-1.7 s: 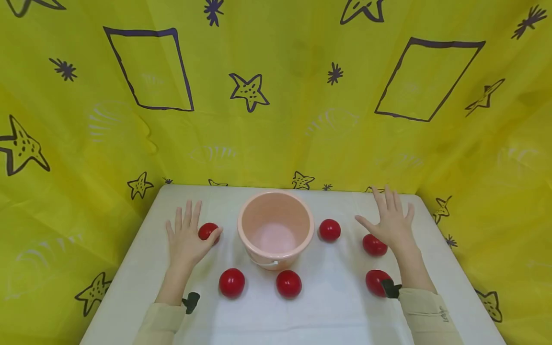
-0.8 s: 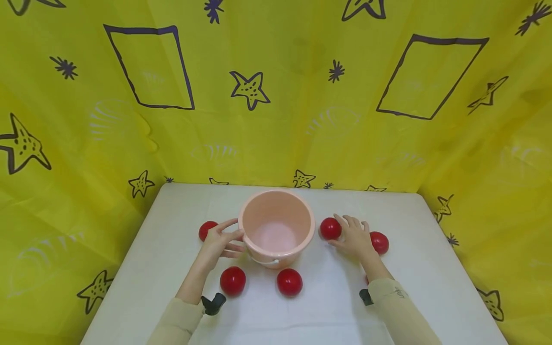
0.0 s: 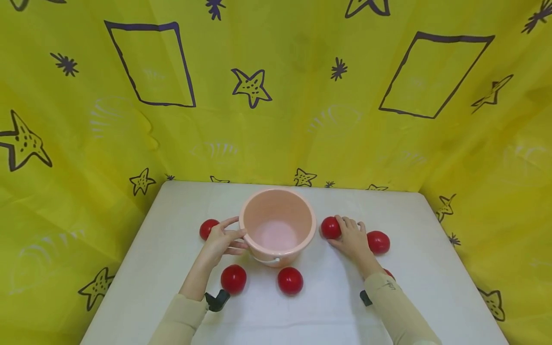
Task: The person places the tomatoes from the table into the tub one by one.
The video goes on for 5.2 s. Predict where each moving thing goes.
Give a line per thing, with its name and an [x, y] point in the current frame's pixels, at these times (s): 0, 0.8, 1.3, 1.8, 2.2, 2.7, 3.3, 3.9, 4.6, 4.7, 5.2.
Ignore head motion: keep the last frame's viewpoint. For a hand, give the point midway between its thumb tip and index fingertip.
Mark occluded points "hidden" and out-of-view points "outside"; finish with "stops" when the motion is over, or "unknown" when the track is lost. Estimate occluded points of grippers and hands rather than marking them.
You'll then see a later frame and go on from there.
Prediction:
red tomato: [331, 227] [321, 193] [273, 206] [259, 223] [259, 228] [264, 231] stops
red tomato: [389, 275] [389, 275] [389, 275] [389, 275] [389, 275] [389, 275] [389, 275] [389, 275] [389, 275] [389, 275] [377, 275]
right hand: [336, 230] [326, 196] [278, 207] [263, 226] [265, 228] [266, 230] [278, 210] [358, 233] [390, 286] stops

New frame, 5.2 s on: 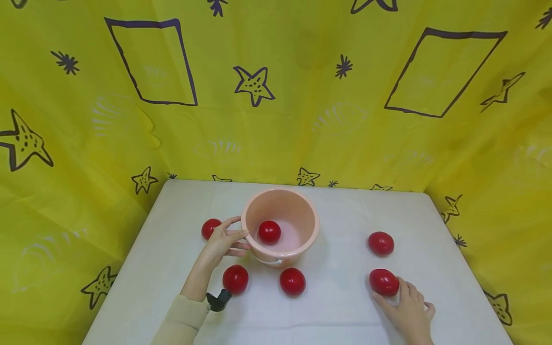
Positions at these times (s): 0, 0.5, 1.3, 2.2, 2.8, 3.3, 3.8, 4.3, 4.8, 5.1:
red tomato: [384, 282] [382, 279] [336, 211] [264, 235] [268, 243] stops
right hand: [390, 290] [387, 283] [343, 215] [269, 237] [273, 245] [275, 243] [286, 218] [352, 213] [385, 242] [386, 247]

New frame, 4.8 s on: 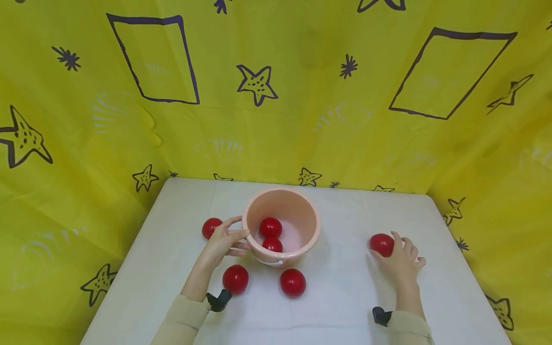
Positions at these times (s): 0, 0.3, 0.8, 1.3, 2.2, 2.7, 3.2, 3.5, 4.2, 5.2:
red tomato: [381, 244] [382, 245] [381, 245] [355, 219] [284, 216] [283, 225] [286, 232] [288, 236] stops
right hand: [387, 244] [388, 249] [386, 247] [362, 221] [290, 219] [287, 228] [292, 233] [295, 236] [289, 212] [317, 261]

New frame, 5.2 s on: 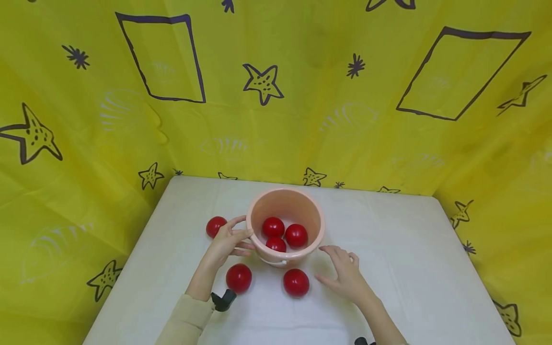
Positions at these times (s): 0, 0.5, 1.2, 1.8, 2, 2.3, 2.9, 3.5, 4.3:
red tomato: [296, 282] [296, 282] [303, 277] [336, 252] [337, 239] [317, 222] [275, 221] [266, 230] [268, 235]
right hand: [321, 262] [299, 281] [304, 277] [338, 255] [339, 243] [319, 226] [277, 222] [269, 231] [273, 214]

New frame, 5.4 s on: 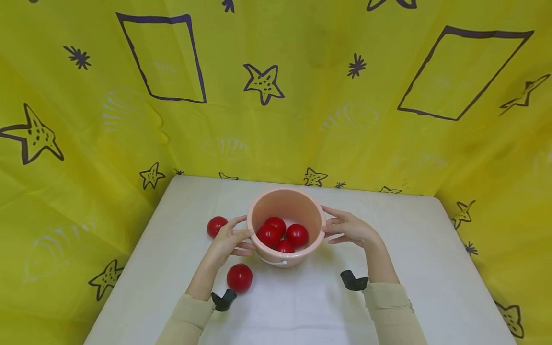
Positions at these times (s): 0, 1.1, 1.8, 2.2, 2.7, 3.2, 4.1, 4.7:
red tomato: [216, 226] [219, 227] [219, 227] [230, 204] [274, 198] [291, 211] [292, 218] [289, 217]
left hand: [253, 223] [222, 225] [221, 228] [233, 205] [276, 199] [295, 214] [295, 219] [294, 208]

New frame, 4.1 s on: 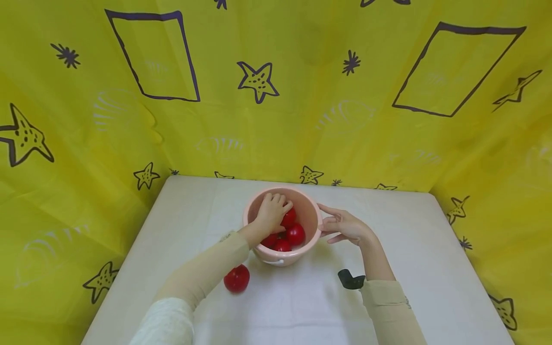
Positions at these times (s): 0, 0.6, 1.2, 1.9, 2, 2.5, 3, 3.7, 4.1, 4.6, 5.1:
red tomato: [237, 279] [237, 279] [237, 279] [237, 279] [237, 277] [236, 276] [230, 255] [274, 219] [292, 222] [293, 233] [294, 237]
left hand: [292, 218] [290, 207] [254, 246] [241, 279] [241, 279] [241, 278] [237, 256] [280, 219] [298, 223] [299, 234] [298, 239]

